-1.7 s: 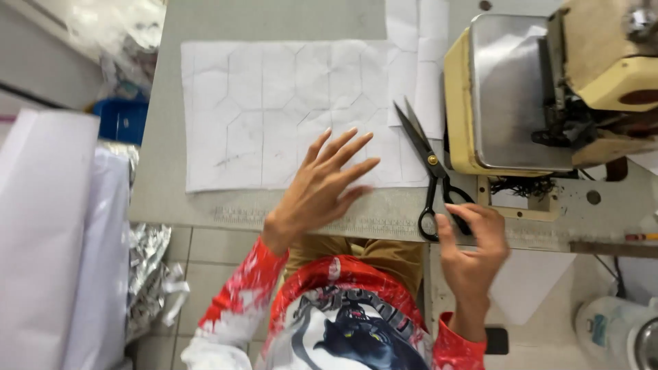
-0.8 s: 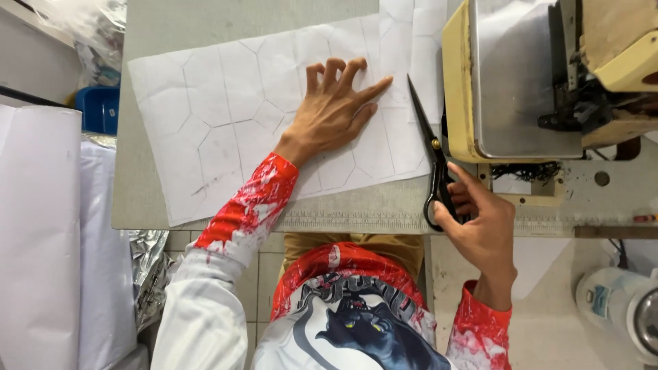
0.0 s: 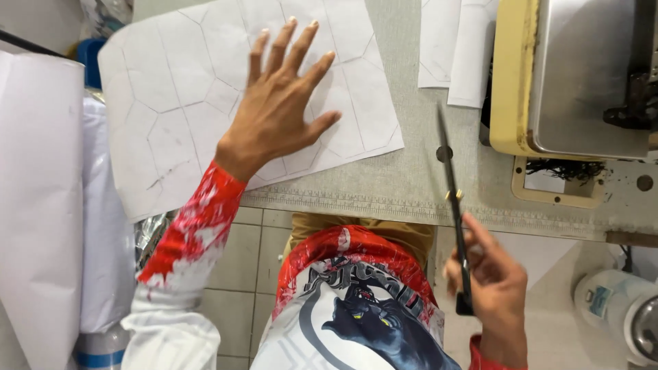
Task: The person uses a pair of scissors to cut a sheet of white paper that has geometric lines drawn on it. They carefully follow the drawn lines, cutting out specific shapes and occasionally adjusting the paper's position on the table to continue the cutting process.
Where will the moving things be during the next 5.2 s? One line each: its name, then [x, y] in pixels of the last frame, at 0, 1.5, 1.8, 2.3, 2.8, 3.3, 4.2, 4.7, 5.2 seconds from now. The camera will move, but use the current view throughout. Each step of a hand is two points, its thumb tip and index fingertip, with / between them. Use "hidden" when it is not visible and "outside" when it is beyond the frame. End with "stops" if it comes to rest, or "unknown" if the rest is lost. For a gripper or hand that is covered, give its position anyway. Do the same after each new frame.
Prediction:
black scissors: [454, 200] [395, 213] [395, 214] [395, 218] [390, 202] [393, 206] [392, 203] stops
white paper sheet with geometric lines: [247, 98] [245, 114] [247, 114] [251, 115] [255, 113] [252, 115] [258, 117] [263, 117] [262, 120]
left hand: [342, 117]/[330, 58] [343, 137]/[323, 84] [345, 136]/[325, 85] [345, 136]/[325, 85] [348, 140]/[328, 89] [347, 142]/[328, 92] [351, 149]/[332, 98] [352, 155]/[336, 104] [353, 159]/[336, 107]
right hand: [447, 264]/[467, 213] [400, 275]/[408, 228] [399, 275]/[409, 230] [401, 279]/[413, 237] [394, 261]/[402, 217] [396, 266]/[407, 222] [393, 262]/[405, 218] [396, 257]/[404, 213] [393, 256]/[405, 214]

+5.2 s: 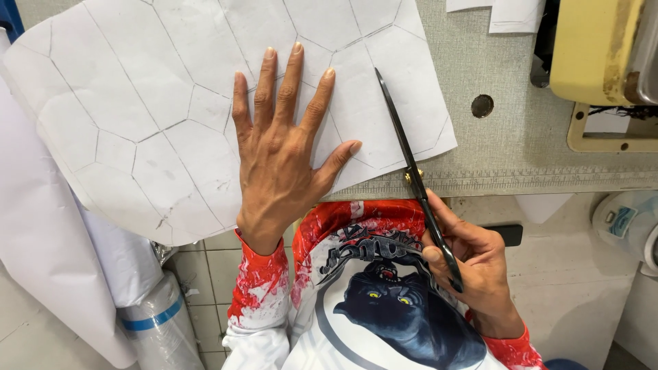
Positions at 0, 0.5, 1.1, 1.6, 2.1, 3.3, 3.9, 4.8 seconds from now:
black scissors: [413, 175] [413, 170] [413, 169] [414, 169] [412, 164] [410, 152] [411, 154] [408, 143]
white paper sheet with geometric lines: [233, 103] [235, 108] [240, 112] [244, 116] [245, 119] [252, 119] [254, 119] [259, 118]
left hand: [363, 139]/[333, 68] [368, 150]/[339, 80] [371, 159]/[345, 90] [372, 162]/[346, 94] [375, 169]/[349, 100] [379, 180]/[356, 111] [378, 183]/[357, 114] [379, 189]/[361, 121]
right hand: [422, 250]/[431, 192] [425, 248]/[431, 187] [427, 247]/[429, 187] [423, 244]/[431, 186] [426, 242]/[428, 183] [421, 226]/[424, 169] [424, 228]/[426, 170] [420, 216]/[422, 162]

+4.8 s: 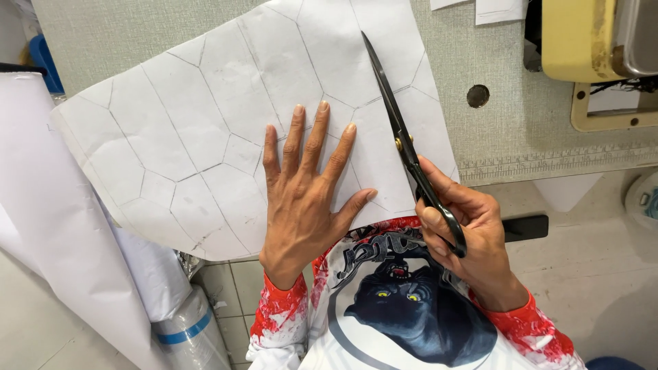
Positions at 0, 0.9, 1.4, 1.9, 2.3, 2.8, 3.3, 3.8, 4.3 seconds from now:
black scissors: [404, 142] [400, 134] [399, 133] [398, 123] [400, 118] [400, 119] [395, 111] [395, 101] [394, 102]
right hand: [422, 212]/[421, 159] [418, 203]/[417, 151] [415, 203]/[416, 148] [414, 194]/[414, 139] [418, 189]/[417, 135] [415, 189]/[415, 134] [411, 182]/[411, 127] [410, 171]/[411, 117] [406, 172]/[409, 117]

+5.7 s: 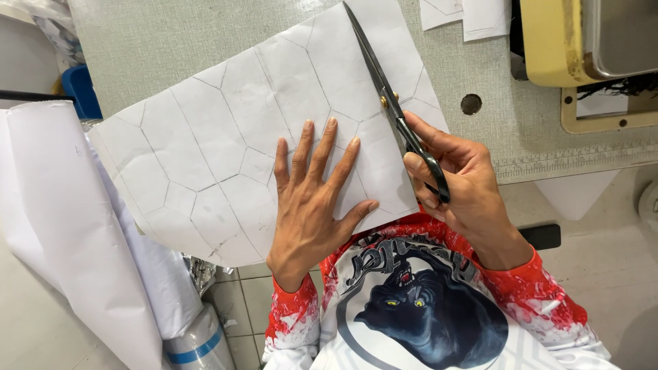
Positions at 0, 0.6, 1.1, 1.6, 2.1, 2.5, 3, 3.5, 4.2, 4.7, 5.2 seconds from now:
black scissors: [390, 101] [390, 97] [408, 100] [504, 91] [507, 86] [502, 79] [516, 79] [526, 79] [476, 231] [446, 214] [441, 215]
white paper sheet with geometric lines: [270, 141] [265, 142] [255, 143] [245, 137] stops
white paper strip: hidden hidden [413, 69] [413, 69] [435, 109] [369, 109] [420, 34] outside stops
left hand: [380, 202]/[359, 140] [380, 202]/[359, 141] [375, 195]/[355, 130] [403, 179]/[370, 112] [466, 221]/[456, 168] [313, 89]/[320, 96] outside [422, 11]/outside [351, 108]/[309, 38] [357, 126]/[308, 36] [356, 125]/[307, 45]
right hand: [408, 160]/[406, 112] [406, 156]/[405, 106] [427, 162]/[426, 109] [511, 173]/[523, 108] [514, 163]/[529, 100] [505, 154]/[524, 101] [507, 154]/[532, 101] [514, 160]/[541, 101] [518, 303]/[491, 238] [491, 281]/[466, 223] [472, 283]/[460, 225]

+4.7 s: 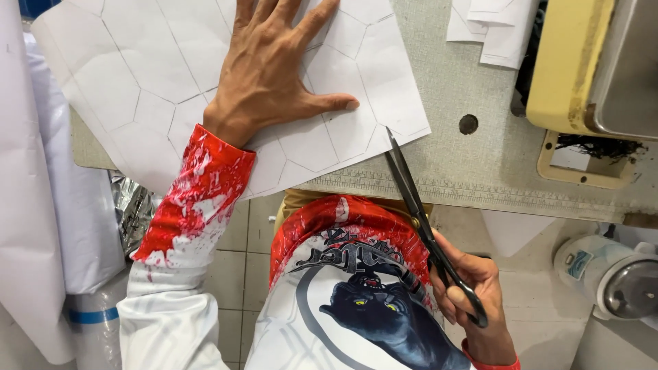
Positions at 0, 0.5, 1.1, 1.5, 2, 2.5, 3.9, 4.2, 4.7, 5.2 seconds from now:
black scissors: [421, 220] [415, 221] [412, 212] [411, 213] [408, 205] [407, 203] [398, 190] [396, 180] stops
white paper sheet with geometric lines: [242, 77] [238, 81] [242, 82] [243, 82] [241, 83] [241, 85] [247, 90] [245, 92] [244, 95] [250, 101]
left hand: [361, 107]/outside [359, 106]/[333, 2] [362, 108]/outside [363, 108]/outside [365, 113]/[338, 1] [366, 117]/[340, 5] [371, 125]/[347, 19] [370, 128]/[346, 22] [371, 133]/[347, 26] [375, 147]/[352, 32]
right hand: [449, 293]/[436, 234] [430, 292]/[430, 234] [429, 283]/[430, 227] [428, 284]/[428, 228] [423, 276]/[424, 219] [422, 273]/[424, 219] [413, 260]/[415, 205] [410, 251]/[412, 196] stops

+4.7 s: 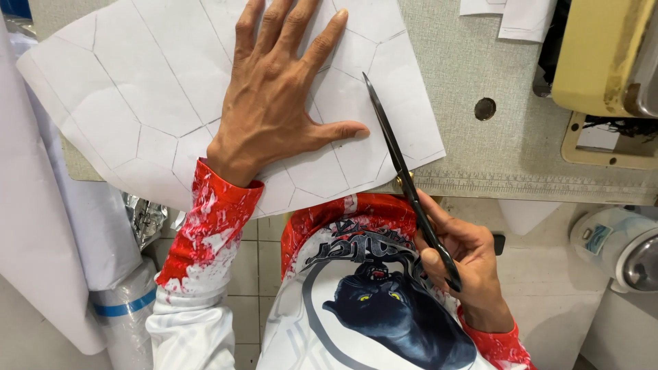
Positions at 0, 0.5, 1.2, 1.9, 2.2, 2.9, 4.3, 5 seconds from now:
black scissors: [405, 177] [404, 179] [403, 177] [401, 174] [401, 174] [398, 168] stops
white paper sheet with geometric lines: [236, 101] [243, 106] [250, 111] [254, 115] [256, 116] [256, 114] [262, 124] [267, 124]
left hand: [377, 131]/[345, 12] [382, 145]/[352, 19] [389, 159]/[346, 22] [392, 168]/[345, 30] [391, 168]/[345, 32] [393, 177]/[345, 35] [394, 198]/[353, 57] [396, 200]/[351, 61]
right hand: [423, 253]/[422, 193] [419, 254]/[420, 193] [418, 254]/[419, 193] [411, 251]/[415, 191] [413, 249]/[415, 188] [412, 246]/[413, 186] [412, 238]/[414, 179] [407, 241]/[412, 184]

